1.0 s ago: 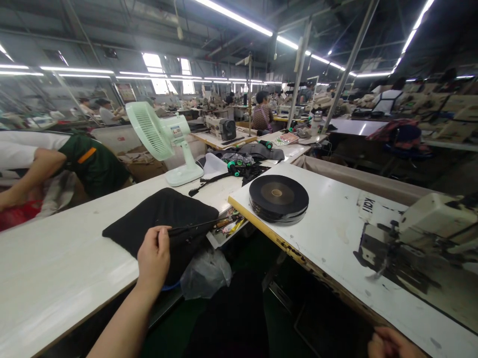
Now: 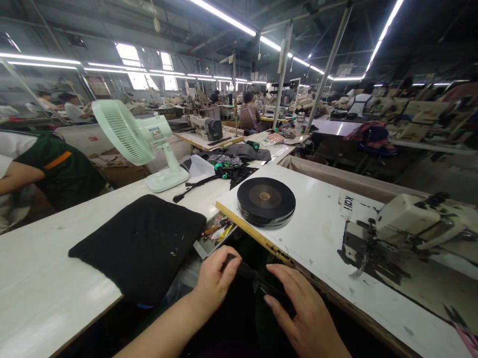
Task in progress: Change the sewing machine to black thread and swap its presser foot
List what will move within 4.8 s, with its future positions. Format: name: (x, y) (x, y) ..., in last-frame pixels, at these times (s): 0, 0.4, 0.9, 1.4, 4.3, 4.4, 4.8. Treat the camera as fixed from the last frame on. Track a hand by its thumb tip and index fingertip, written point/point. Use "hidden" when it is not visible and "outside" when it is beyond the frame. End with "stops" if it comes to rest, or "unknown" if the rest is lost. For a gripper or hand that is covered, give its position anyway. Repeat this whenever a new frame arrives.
black-handled screwdriver: (250, 273) (331, 322) hidden outside hidden hidden outside
left hand: (236, 257)/(239, 263) (278, 321)/(280, 307) (328, 330)/(311, 340) (376, 286)/(376, 282) (370, 244)/(364, 253) (367, 248)/(363, 256) (368, 271)/(369, 275)
right hand: (273, 294)/(270, 269) (328, 335)/(326, 292) unknown

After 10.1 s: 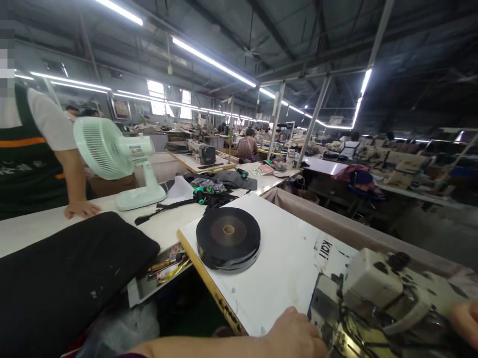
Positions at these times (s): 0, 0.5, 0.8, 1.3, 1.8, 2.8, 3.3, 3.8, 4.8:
black-handled screwdriver: (450, 348) (457, 351) (442, 349) outside (447, 348) (433, 346) outside outside (470, 356)
left hand: outside/(316, 355) outside stops

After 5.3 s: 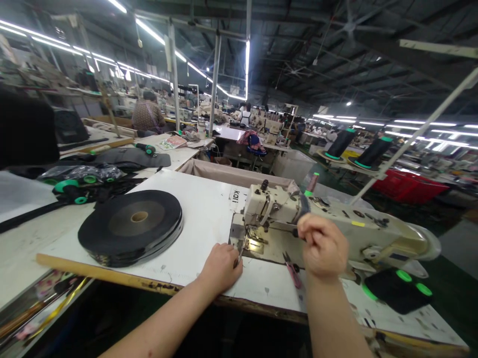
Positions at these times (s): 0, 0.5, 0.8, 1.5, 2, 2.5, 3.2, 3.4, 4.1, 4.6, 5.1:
black-handled screwdriver: (294, 233) (302, 243) (313, 256) stops
right hand: (306, 229)/(299, 229) (302, 255)/(298, 258) (264, 239)/(265, 240) (259, 237)/(259, 235) (259, 237)/(260, 228) (260, 238)/(257, 231) stops

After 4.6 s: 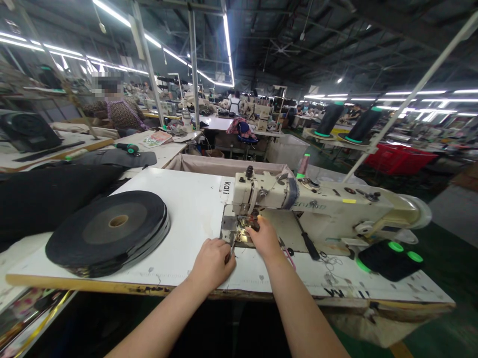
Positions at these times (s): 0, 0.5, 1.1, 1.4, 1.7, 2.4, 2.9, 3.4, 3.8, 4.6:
right hand: (250, 227)/(249, 220) (250, 226)/(250, 222) (251, 227)/(250, 221) (251, 227)/(250, 223) (249, 226)/(250, 224) (249, 226)/(251, 224) (251, 227)/(249, 223) (251, 225)/(250, 222) (250, 227)/(247, 223) (265, 224)/(264, 227)

